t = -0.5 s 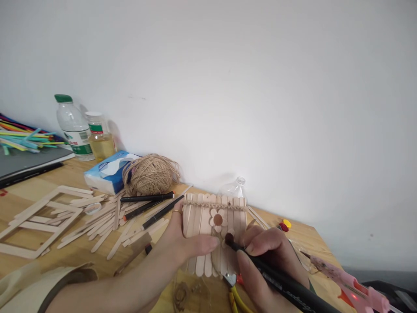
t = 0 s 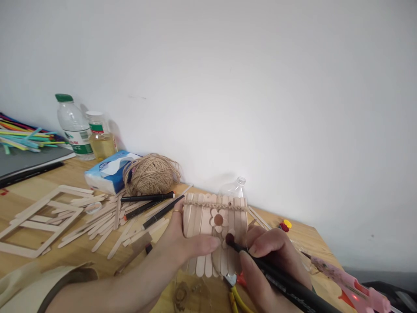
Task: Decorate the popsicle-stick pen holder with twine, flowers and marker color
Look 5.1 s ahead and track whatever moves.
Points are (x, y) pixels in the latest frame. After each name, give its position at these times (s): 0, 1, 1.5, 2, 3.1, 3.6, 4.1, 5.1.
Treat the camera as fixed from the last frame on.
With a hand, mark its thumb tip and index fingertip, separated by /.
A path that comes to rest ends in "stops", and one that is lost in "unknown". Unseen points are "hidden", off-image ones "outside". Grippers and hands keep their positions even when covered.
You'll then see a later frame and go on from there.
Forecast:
popsicle-stick pen holder: (215, 233) (216, 231) (205, 206) hidden (194, 222) (194, 222) (194, 222) (203, 274)
black marker with dark red end: (287, 285) (315, 284) (375, 274) (402, 289) outside outside hidden (293, 266)
left hand: (220, 234)/(195, 197) (217, 228)/(198, 197) (208, 211)/(197, 185) unknown
right hand: (243, 246)/(256, 263) (257, 238)/(269, 254) (293, 222)/(308, 239) (320, 221)/(316, 208) outside unknown

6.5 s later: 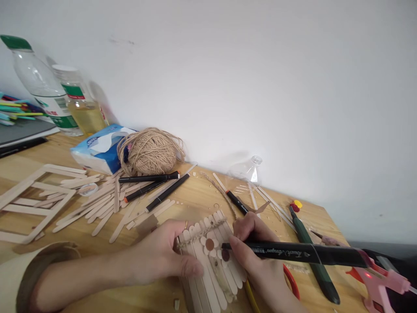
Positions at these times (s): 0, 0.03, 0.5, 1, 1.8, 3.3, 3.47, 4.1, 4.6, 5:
popsicle-stick pen holder: (212, 263) (212, 263) (212, 262) (213, 261) (213, 260) (214, 259) (214, 259) (214, 259) (215, 261) (211, 244)
black marker with dark red end: (300, 253) (300, 253) (300, 253) (301, 253) (303, 254) (305, 256) (307, 257) (308, 257) (316, 258) (326, 264)
left hand: (208, 275)/(214, 257) (208, 275)/(214, 256) (206, 273)/(214, 253) (207, 274)/(218, 252) (208, 273)/(218, 250) (208, 270)/(218, 253) (209, 270)/(218, 254) (210, 273)/(221, 253) (211, 275)/(218, 258) (208, 278)/(208, 253)
right hand: (229, 231)/(244, 246) (229, 231)/(244, 245) (230, 229)/(246, 245) (232, 229)/(247, 244) (233, 229)/(248, 244) (235, 229)/(248, 244) (235, 230)/(250, 245) (236, 232)/(251, 248) (242, 228)/(255, 245) (247, 229)/(256, 232)

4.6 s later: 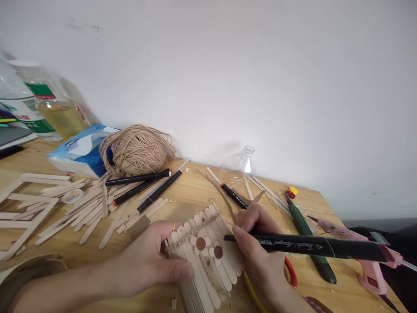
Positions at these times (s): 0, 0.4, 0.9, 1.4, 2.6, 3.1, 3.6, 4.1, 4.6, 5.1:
popsicle-stick pen holder: (204, 259) (202, 240) (196, 252) stops
black marker with dark red end: (309, 246) (319, 253) (303, 258) (288, 244) (291, 243) stops
left hand: (199, 274)/(210, 255) (200, 277)/(201, 250) (204, 295)/(212, 258) (204, 295)/(214, 261) (203, 289)/(211, 256) (203, 288)/(209, 260) (201, 289)/(210, 256) (202, 288)/(210, 256) (201, 289)/(211, 258) (201, 289)/(214, 258)
right hand: (233, 221)/(247, 238) (237, 222)/(247, 225) (223, 226)/(237, 239) stops

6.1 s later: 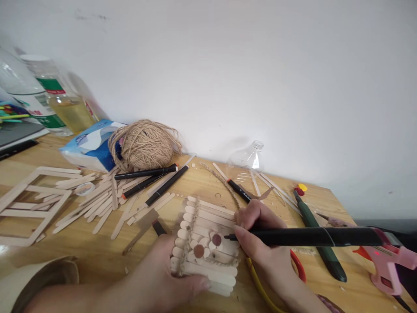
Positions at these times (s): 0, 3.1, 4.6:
popsicle-stick pen holder: (205, 246) (193, 259) (191, 261)
black marker with dark red end: (310, 237) (346, 300) (340, 292)
left hand: (211, 282)/(222, 251) outside/(233, 252) (205, 308)/(231, 247)
right hand: (234, 222)/(249, 234) (235, 241)/(247, 259) (232, 237)/(244, 257)

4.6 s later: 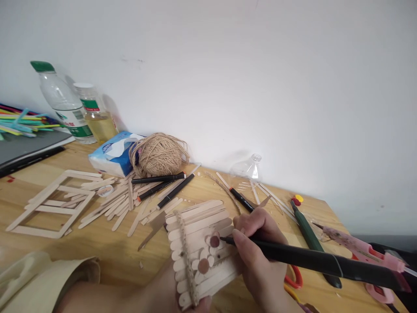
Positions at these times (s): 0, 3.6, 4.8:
popsicle-stick pen holder: (202, 252) (199, 229) (241, 237)
black marker with dark red end: (311, 260) (329, 254) (330, 247)
left hand: (214, 291)/(235, 241) (213, 267)/(217, 221) unknown
right hand: (237, 227)/(246, 244) (267, 197)/(260, 193) (277, 222)/(274, 186)

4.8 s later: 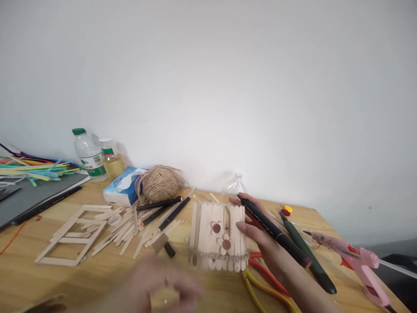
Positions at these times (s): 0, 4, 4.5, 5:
black marker with dark red end: (275, 232) (247, 242) hidden hidden
right hand: (239, 219)/(241, 195) (225, 224)/(231, 240) unknown

